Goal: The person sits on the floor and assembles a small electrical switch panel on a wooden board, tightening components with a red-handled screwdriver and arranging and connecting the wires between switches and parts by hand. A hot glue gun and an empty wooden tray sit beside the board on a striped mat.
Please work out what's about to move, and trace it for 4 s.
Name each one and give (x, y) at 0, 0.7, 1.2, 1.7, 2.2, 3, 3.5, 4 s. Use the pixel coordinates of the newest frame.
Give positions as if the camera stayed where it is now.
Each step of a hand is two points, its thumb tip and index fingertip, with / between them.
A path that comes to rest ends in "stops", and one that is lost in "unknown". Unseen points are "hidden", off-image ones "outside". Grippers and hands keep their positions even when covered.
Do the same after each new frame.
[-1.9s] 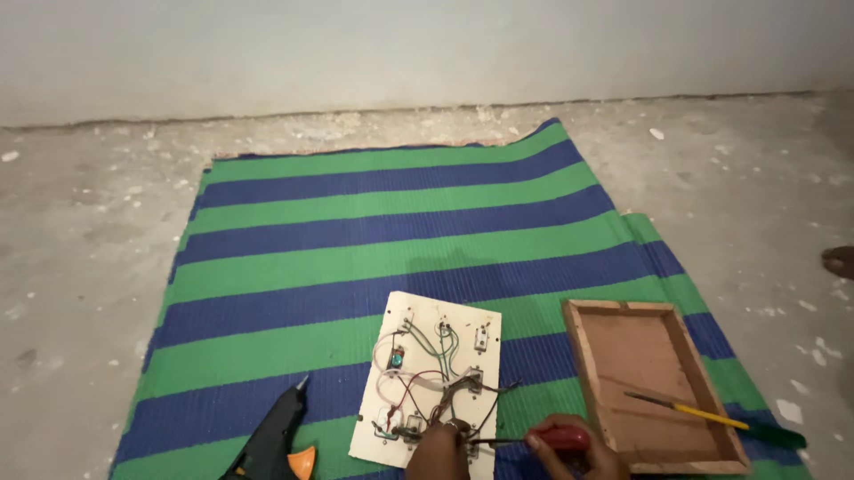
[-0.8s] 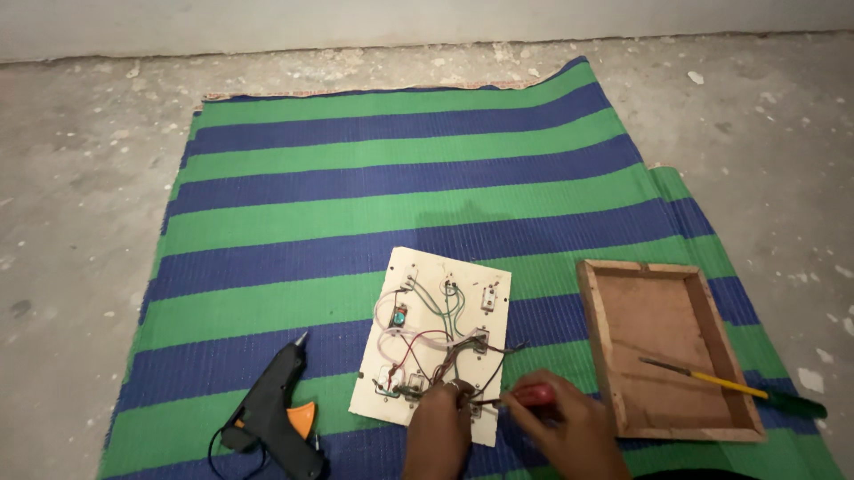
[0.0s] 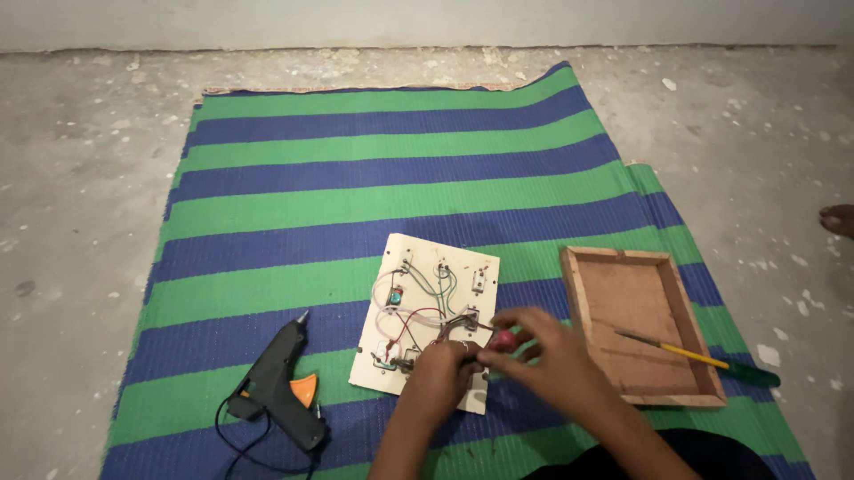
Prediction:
red-handled screwdriver: (496, 344) (495, 344) (491, 347) (490, 354) (491, 348) (487, 351) (480, 361) (484, 364)
left hand: (478, 367)/(486, 352) (479, 362)/(488, 357) (476, 362)/(486, 356) (477, 370)/(486, 359) (477, 368)/(486, 359) (471, 365)/(480, 363) (465, 374)/(479, 363) (459, 384)/(461, 370)
right hand: (483, 356)/(490, 321) (492, 345)/(498, 338) (486, 348)/(492, 341) (483, 358)/(493, 347) (478, 351)/(495, 354) (480, 357)/(489, 346) (480, 361)/(505, 348) (492, 364)/(524, 357)

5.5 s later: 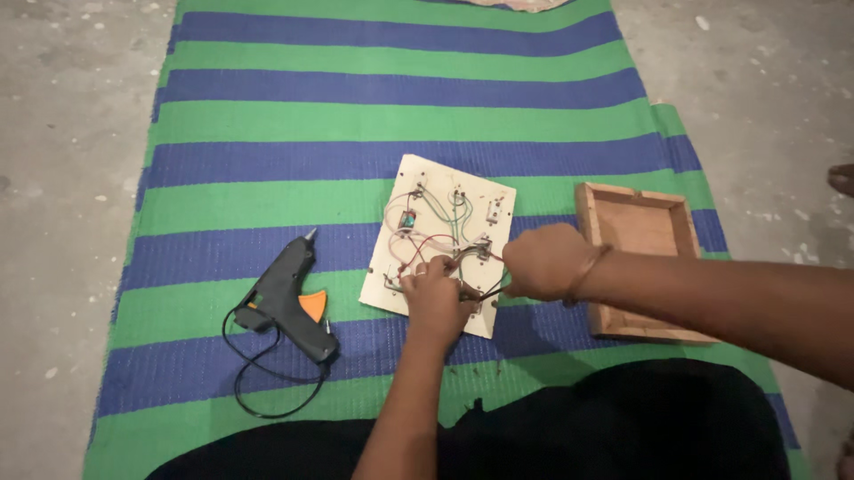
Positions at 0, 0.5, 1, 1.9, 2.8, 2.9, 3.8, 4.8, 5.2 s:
red-handled screwdriver: (502, 288) (494, 295) (490, 298) (502, 295) (497, 289) (497, 283) (558, 316) (562, 297) (563, 293)
left hand: (476, 308)/(476, 294) (477, 313)/(475, 298) (477, 311)/(477, 295) (481, 309)/(480, 294) (482, 308)/(480, 293) (481, 308)/(479, 292) (470, 303)/(473, 276) (450, 325)/(443, 314) (436, 342)/(429, 336)
right hand: (509, 291)/(530, 271) (522, 291)/(533, 293) (523, 296)/(538, 300) (541, 302)/(548, 303) (517, 281)/(530, 284) (512, 270)/(527, 269) (564, 326)/(583, 333) (561, 308)/(571, 313) (554, 313)/(568, 310)

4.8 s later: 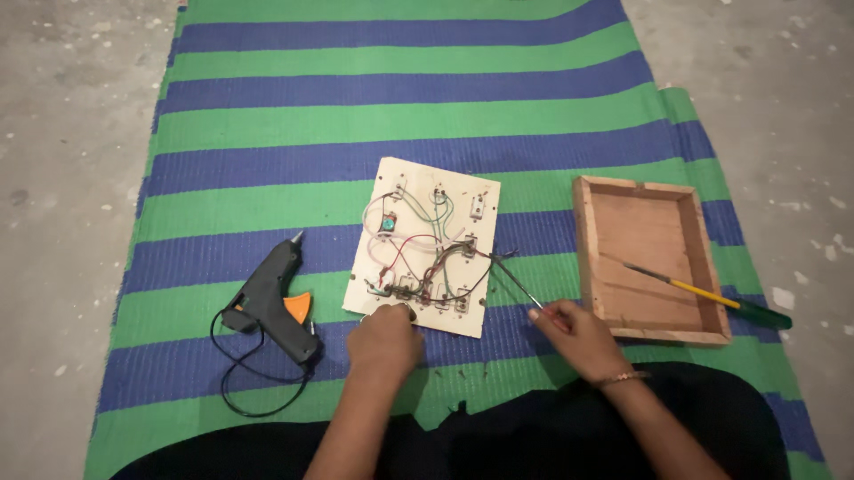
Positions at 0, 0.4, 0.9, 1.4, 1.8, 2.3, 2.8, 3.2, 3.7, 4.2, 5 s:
red-handled screwdriver: (538, 305) (541, 302) (542, 303) (535, 303) (531, 304) (509, 287) stops
left hand: (415, 335)/(410, 324) (402, 353)/(397, 346) (362, 333)/(357, 332) (385, 347)/(383, 342) (397, 350)/(393, 346) (460, 332)/(453, 316) (462, 326)/(457, 315) (436, 331)/(436, 323) (447, 333)/(442, 326) (447, 332)/(446, 326) (446, 324)/(449, 314)
right hand: (534, 318)/(548, 323) (530, 322)/(547, 319) (530, 320)/(549, 319) (522, 320)/(543, 315) (528, 324)/(542, 310) (485, 331)/(480, 318) (476, 330)/(472, 320) (473, 316)/(475, 308) (458, 310)/(460, 302) stops

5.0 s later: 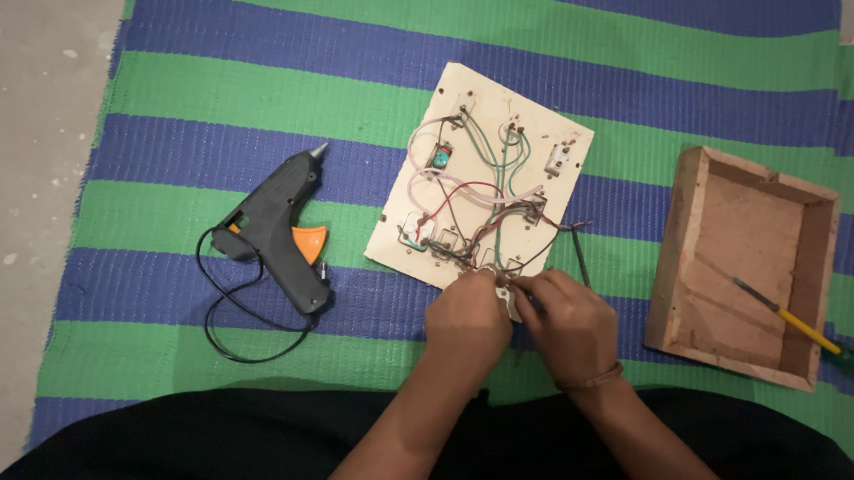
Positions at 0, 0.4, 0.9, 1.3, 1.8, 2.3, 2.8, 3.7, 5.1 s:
left hand: (495, 298)/(499, 284) (496, 296)/(499, 282) (503, 295)/(498, 279) (506, 297)/(501, 282) (503, 285)/(503, 273) (512, 284)/(501, 280) (510, 288)/(501, 283) (507, 283)/(500, 281) (513, 290)/(500, 282)
right hand: (515, 291)/(519, 282) (517, 291)/(521, 282) (514, 288)/(522, 282) (514, 287)/(524, 281) (524, 287)/(533, 276) (546, 271)/(550, 267) (539, 273)/(543, 270) (536, 273)/(540, 272) (535, 276)/(535, 275)

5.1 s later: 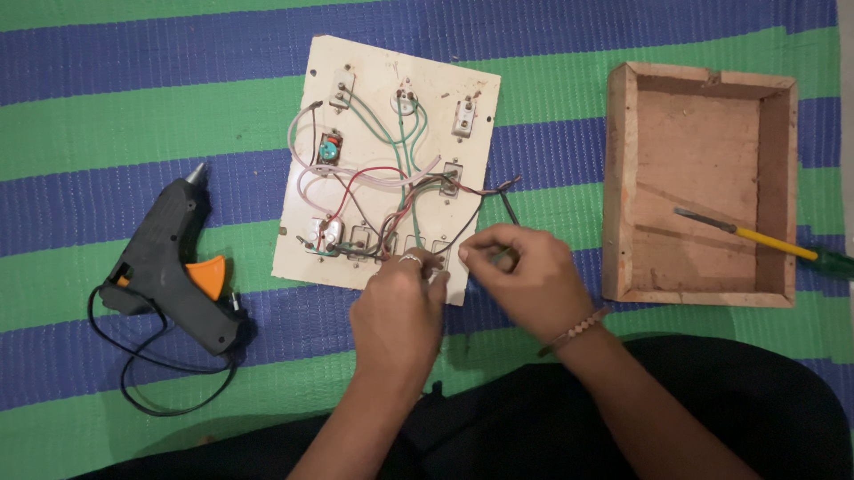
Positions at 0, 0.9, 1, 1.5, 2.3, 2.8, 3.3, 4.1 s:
red-handled screwdriver: (515, 221) (515, 221) (515, 221) (536, 264) (585, 244) (583, 325) (564, 286) (544, 276)
left hand: (445, 274)/(431, 268) (441, 268)/(433, 268) (441, 268)/(435, 267) (449, 279)/(428, 263) (411, 257)/(402, 228) (392, 296)/(376, 260) (378, 268)/(381, 237) (427, 279)/(418, 248)
right hand: (464, 256)/(468, 253) (466, 253)/(471, 252) (466, 255)/(472, 252) (517, 278)/(553, 253) (588, 252)/(594, 231) (575, 319)/(579, 287) (577, 294)/(599, 265) (573, 270)/(587, 253)

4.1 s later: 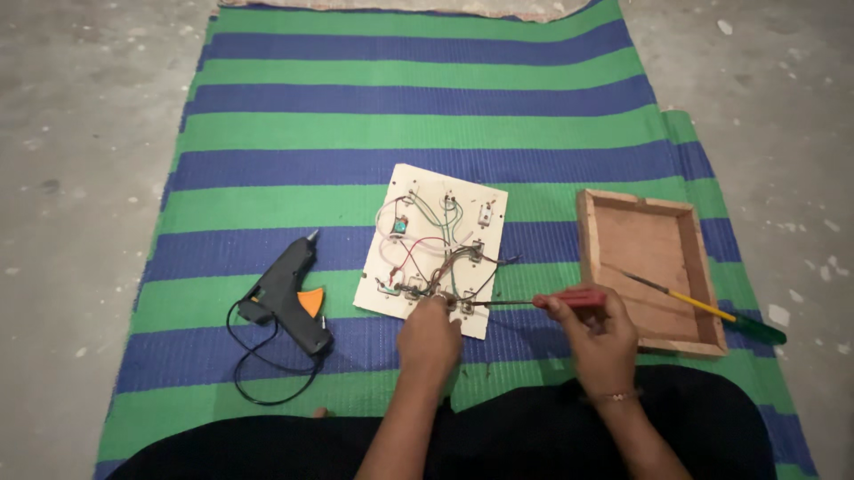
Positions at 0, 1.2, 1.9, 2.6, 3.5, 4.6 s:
red-handled screwdriver: (538, 303) (531, 303) (522, 296) (507, 283) (495, 274) (494, 265)
left hand: (457, 323)/(450, 302) (467, 309)/(458, 307) (467, 308)/(461, 305) (455, 301)/(459, 292) (493, 288)/(495, 272) (498, 283)/(496, 258)
right hand: (556, 302)/(565, 292) (547, 305)/(560, 288) (528, 296)/(544, 276) (502, 283)/(516, 252) (495, 282)/(500, 262) (491, 271)/(498, 254)

